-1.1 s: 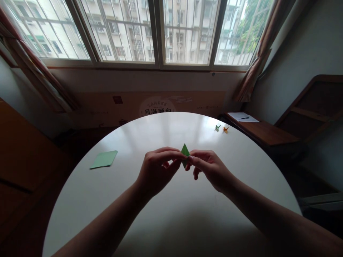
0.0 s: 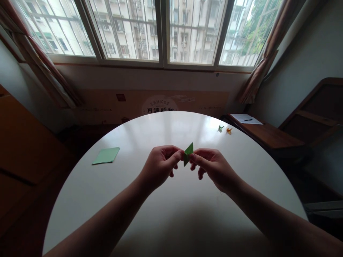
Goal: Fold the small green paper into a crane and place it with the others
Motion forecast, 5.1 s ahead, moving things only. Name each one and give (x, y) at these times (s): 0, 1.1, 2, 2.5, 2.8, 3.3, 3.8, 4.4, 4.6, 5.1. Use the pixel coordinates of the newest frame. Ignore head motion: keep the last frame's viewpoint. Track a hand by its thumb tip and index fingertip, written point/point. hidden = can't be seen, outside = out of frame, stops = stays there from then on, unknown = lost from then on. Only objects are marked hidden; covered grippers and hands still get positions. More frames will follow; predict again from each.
small green folded paper: (188, 153) (186, 157) (188, 164) (187, 167) (189, 164) (187, 166) stops
left hand: (186, 153)/(186, 160) (186, 159)/(185, 164) (188, 167)/(185, 169) (187, 168)/(184, 170) (186, 167)/(184, 168) (184, 169)/(184, 169) (184, 170)/(184, 169) (183, 171)/(184, 170) (182, 172)/(183, 171) (182, 173)/(185, 170)
right hand: (189, 157)/(186, 160) (187, 161)/(186, 162) (188, 167)/(188, 168) (189, 169)/(189, 168) (192, 166)/(190, 167) (190, 169)/(190, 168) stops

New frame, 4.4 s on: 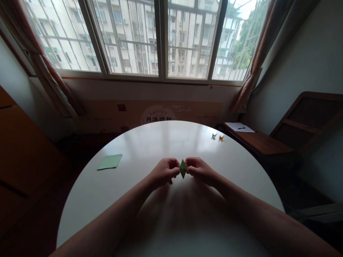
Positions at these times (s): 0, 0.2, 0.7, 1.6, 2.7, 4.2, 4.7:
small green folded paper: (183, 168) (182, 169) (183, 169) (184, 169) (181, 157) (181, 160) (179, 161)
left hand: (179, 172)/(180, 172) (179, 172)/(179, 172) (178, 174)/(181, 172) (183, 172)/(181, 173) (181, 164)/(182, 161) (178, 163)/(180, 164) (177, 164)/(180, 162)
right hand: (186, 171)/(186, 171) (186, 173)/(186, 172) (187, 171)/(186, 172) (185, 172)/(186, 173) (181, 165)/(179, 168) stops

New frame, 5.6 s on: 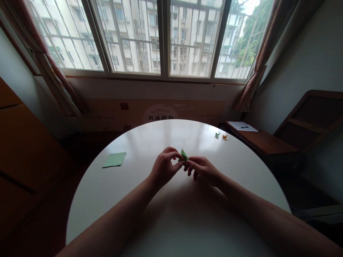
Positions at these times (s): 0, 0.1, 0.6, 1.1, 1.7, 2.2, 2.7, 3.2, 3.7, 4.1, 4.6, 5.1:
left hand: (183, 162)/(184, 161) (183, 161)/(184, 161) (184, 163)/(186, 162) (185, 163)/(189, 162) (184, 162)/(188, 161) (186, 161)/(188, 156) (187, 161)/(188, 156) (188, 161)/(189, 156) (188, 159)/(187, 156) (186, 163)/(186, 154) (184, 161)/(185, 154) (184, 157)/(184, 156)
right hand: (186, 162)/(182, 165) (186, 161)/(182, 164) (186, 161)/(184, 167) (187, 162)/(184, 167) (188, 161)/(184, 167) (191, 158)/(189, 163) (190, 159)/(189, 154) (190, 161)/(188, 156) (189, 161)/(187, 158) (188, 160)/(186, 159) (187, 162)/(186, 160) (188, 162)/(186, 157)

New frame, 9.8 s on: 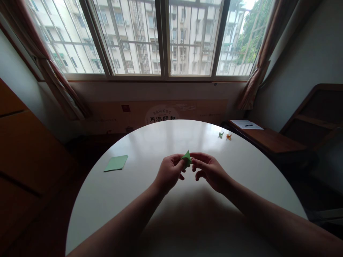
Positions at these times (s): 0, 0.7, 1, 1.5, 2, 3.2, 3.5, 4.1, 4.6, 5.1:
small green folded paper: (187, 158) (188, 158) (187, 158) (191, 158) (191, 161) (192, 162) (191, 160) (192, 161) (193, 162) (195, 161)
left hand: (191, 159)/(192, 163) (191, 159)/(189, 164) (189, 159)/(183, 158) (190, 160)/(189, 161) (191, 162)/(188, 158) (196, 164)/(193, 165) (194, 163)/(192, 165) (192, 160)/(190, 160) (190, 158)/(189, 161) (194, 162)/(193, 160)
right hand: (191, 161)/(187, 156) (190, 163)/(186, 159) (189, 164)/(186, 159) (191, 161)/(187, 159) (193, 159)/(188, 161) (191, 169)/(188, 149) (194, 165)/(191, 147) (195, 165)/(191, 152) (195, 165)/(192, 152) (197, 164)/(194, 156)

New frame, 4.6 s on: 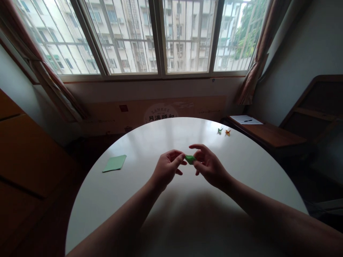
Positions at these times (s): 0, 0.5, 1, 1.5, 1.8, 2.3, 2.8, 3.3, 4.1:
left hand: (187, 155)/(186, 158) (191, 159)/(191, 158) (189, 158)/(189, 158) (189, 159)/(189, 159) (190, 160)/(191, 159) (189, 157)/(188, 159) (191, 158)/(187, 151) (188, 160)/(189, 156) (187, 154)/(187, 153)
right hand: (193, 163)/(189, 149) (194, 162)/(191, 153) (194, 162)/(190, 154) (194, 162)/(190, 153) (194, 162)/(190, 154) (194, 162)/(190, 154) (194, 162)/(191, 155) (186, 164)/(187, 158) (190, 162)/(190, 159)

